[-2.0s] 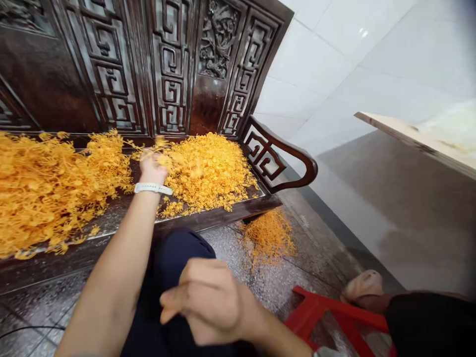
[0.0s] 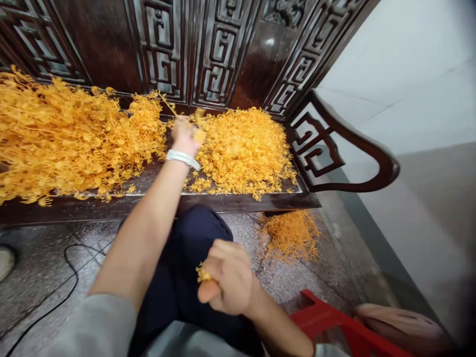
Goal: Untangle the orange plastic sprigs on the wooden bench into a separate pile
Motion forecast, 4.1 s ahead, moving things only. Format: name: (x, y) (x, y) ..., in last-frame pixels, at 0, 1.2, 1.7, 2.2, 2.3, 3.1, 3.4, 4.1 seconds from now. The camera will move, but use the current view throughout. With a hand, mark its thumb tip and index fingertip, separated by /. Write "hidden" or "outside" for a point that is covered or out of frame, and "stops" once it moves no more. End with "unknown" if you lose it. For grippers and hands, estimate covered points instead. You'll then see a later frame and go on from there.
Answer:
orange plastic sprig: (178, 119) (186, 132) (200, 141) (183, 111) (183, 114) (216, 136) (190, 119) (197, 140)
left hand: (190, 115)/(189, 118) (189, 120)/(190, 125) (204, 125)/(200, 131) (182, 111)/(180, 115) (185, 108)/(183, 112) (221, 130)/(216, 132) (196, 118)/(193, 123) (189, 129)/(187, 131)

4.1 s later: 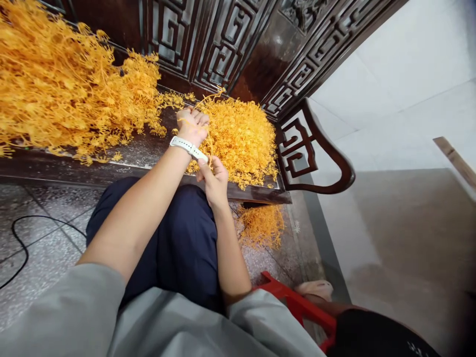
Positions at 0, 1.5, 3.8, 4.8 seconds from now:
orange plastic sprig: (199, 117) (237, 150) hidden hidden
orange plastic sprig: hidden hidden (161, 123) (180, 113)
left hand: (190, 105)/(189, 106) (251, 130)/(252, 134) unknown
right hand: (202, 159)/(202, 163) (231, 180)/(227, 184) (184, 158)/(190, 161) (215, 172)/(226, 159)

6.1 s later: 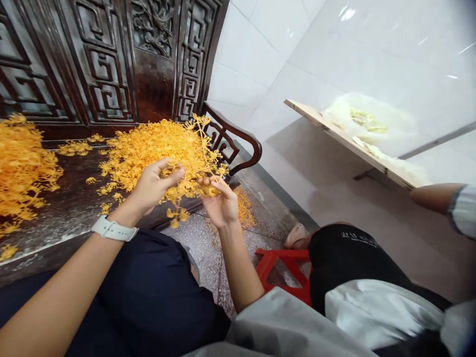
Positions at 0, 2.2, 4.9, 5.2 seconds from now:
orange plastic sprig: (195, 174) (92, 139) hidden (167, 215)
left hand: (188, 172)/(182, 170) (116, 146)/(112, 160) unknown
right hand: (212, 183)/(213, 182) outside/(96, 352) (181, 150)/(190, 143) (152, 165)/(148, 168)

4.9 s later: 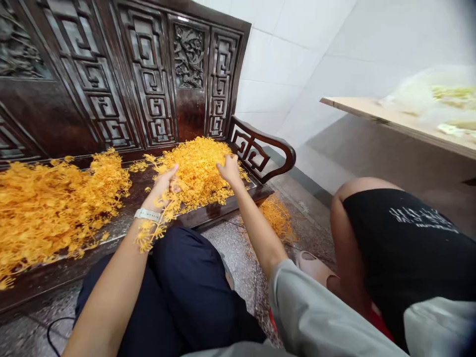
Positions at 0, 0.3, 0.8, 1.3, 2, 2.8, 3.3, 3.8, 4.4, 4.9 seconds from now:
orange plastic sprig: hidden (201, 216) (208, 203) (210, 202) (210, 192) (194, 193) (204, 197) (192, 190) (200, 197) (178, 185)
right hand: (213, 161)/(220, 155) (191, 175)/(187, 178) (214, 166)/(217, 170) (211, 172)/(214, 170) (230, 166)/(231, 166) (195, 172)/(195, 172) (209, 166)/(211, 167) (227, 192)/(222, 195) (210, 168)/(209, 173) (196, 275)/(204, 282)

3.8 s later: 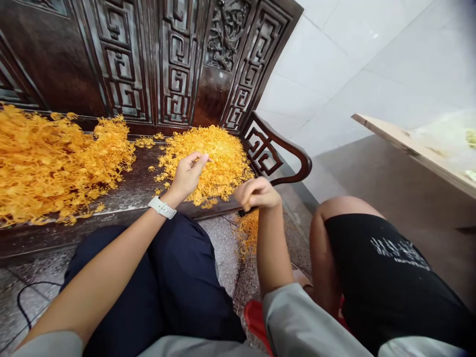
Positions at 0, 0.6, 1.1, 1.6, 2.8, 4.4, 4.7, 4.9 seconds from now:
orange plastic sprig: (205, 178) (210, 188) (187, 170) (199, 183) (199, 178) (129, 125) (145, 136) (158, 162)
small orange plastic floret: hidden hidden (208, 299) (233, 165) hidden hidden hidden hidden
left hand: (209, 154)/(208, 165) (214, 160)/(213, 167) (189, 150)/(189, 160) (210, 162)/(203, 174) (205, 171)/(203, 179) (141, 130)/(137, 138) (154, 130)/(148, 136) (185, 143)/(182, 147)
right hand: (244, 189)/(236, 191) (228, 159)/(224, 164) (210, 278)/(215, 285) (231, 167)/(235, 171) unknown

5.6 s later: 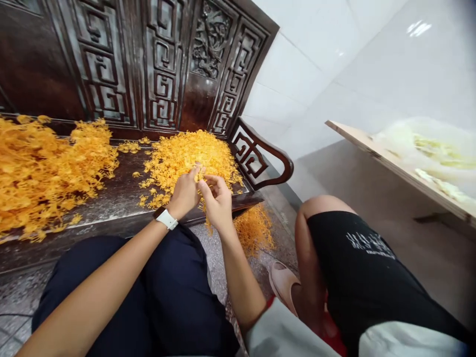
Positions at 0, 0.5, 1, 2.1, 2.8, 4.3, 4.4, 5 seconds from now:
orange plastic sprig: (201, 188) (208, 190) (153, 137) (204, 185) (161, 143) (144, 141) (149, 145) (168, 182)
left hand: (205, 184)/(204, 175) (192, 163)/(187, 169) (148, 131)/(145, 148) (206, 161)/(196, 176) (175, 143)/(164, 158) (157, 145)/(149, 161) (160, 147)/(152, 163) (175, 159)/(166, 170)
right hand: (200, 183)/(202, 179) (213, 200)/(212, 206) (259, 207)/(241, 211) (210, 190)/(200, 192) (163, 342)/(175, 327) (242, 175)/(219, 185) (234, 169)/(214, 175) (190, 207)/(181, 210)

